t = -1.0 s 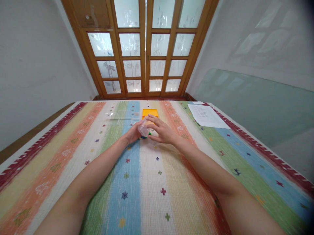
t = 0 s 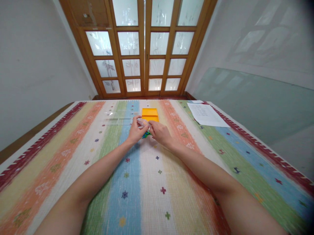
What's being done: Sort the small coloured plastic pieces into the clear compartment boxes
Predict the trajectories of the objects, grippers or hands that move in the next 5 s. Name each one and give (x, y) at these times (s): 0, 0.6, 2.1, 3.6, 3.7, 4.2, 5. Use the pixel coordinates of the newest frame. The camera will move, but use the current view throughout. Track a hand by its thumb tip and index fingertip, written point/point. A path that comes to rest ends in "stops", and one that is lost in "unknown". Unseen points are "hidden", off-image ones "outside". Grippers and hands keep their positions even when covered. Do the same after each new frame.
small clear hinged plastic box: (144, 124) (155, 128) (165, 117) stops
left hand: (149, 126)/(142, 118) (150, 130)/(150, 121) (129, 121)/(132, 120) (121, 123)/(121, 122) (121, 123)/(121, 122) (121, 123)/(121, 123) (139, 130)/(141, 128)
right hand: (150, 127)/(148, 125) (161, 117)/(160, 118) (167, 121)/(166, 121) (163, 125)/(161, 125) (163, 125)/(161, 126) (162, 126)/(161, 125) (151, 132)/(150, 132)

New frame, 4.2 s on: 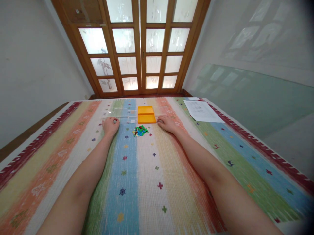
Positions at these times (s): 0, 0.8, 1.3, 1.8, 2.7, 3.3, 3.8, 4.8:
left hand: (117, 121)/(118, 122) (135, 128)/(138, 126) (139, 131)/(142, 129) (138, 129)/(139, 129) (142, 134)/(143, 132) (139, 132)/(142, 131) (132, 125)/(135, 126) (138, 140)/(139, 130)
right hand: (159, 123)/(157, 122) (147, 130)/(146, 130) (147, 131)/(145, 131) (147, 130)/(144, 130) (149, 128)/(147, 129) (148, 129)/(147, 130) (146, 131)/(146, 130) (146, 133)/(144, 134)

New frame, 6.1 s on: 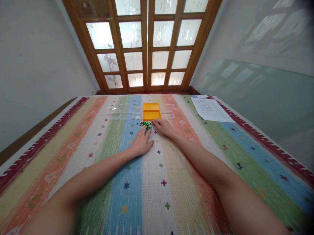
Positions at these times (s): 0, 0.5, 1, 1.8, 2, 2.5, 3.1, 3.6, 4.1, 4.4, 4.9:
pile of small coloured plastic pieces: (147, 127) (149, 128) (151, 132) (149, 131) (148, 131) (150, 132) (149, 132) (148, 132) (150, 132) (150, 133) (153, 134)
left hand: (153, 141)/(152, 130) (155, 133)/(156, 125) (152, 127)/(156, 127) (143, 126)/(147, 124) (143, 125)/(146, 123) (149, 128)/(150, 126) (142, 130)/(146, 129) (144, 134)/(146, 124) (150, 141)/(152, 125) (152, 141)/(152, 125) (159, 141)/(159, 133)
right hand: (154, 122)/(151, 124) (159, 117)/(156, 121) (160, 117)/(157, 122) (152, 125)/(149, 125) (151, 127)/(146, 126) (164, 117)/(161, 116) (151, 129)/(147, 127) (153, 127)/(147, 126) (160, 122)/(156, 123) (157, 127)/(152, 126) (164, 120)/(161, 120)

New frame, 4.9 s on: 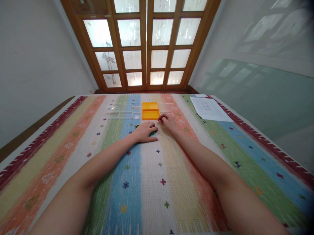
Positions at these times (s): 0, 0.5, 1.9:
pile of small coloured plastic pieces: (152, 133) hidden (146, 128)
left hand: (158, 140)/(158, 132) (159, 129)/(156, 126) (119, 117)/(116, 113)

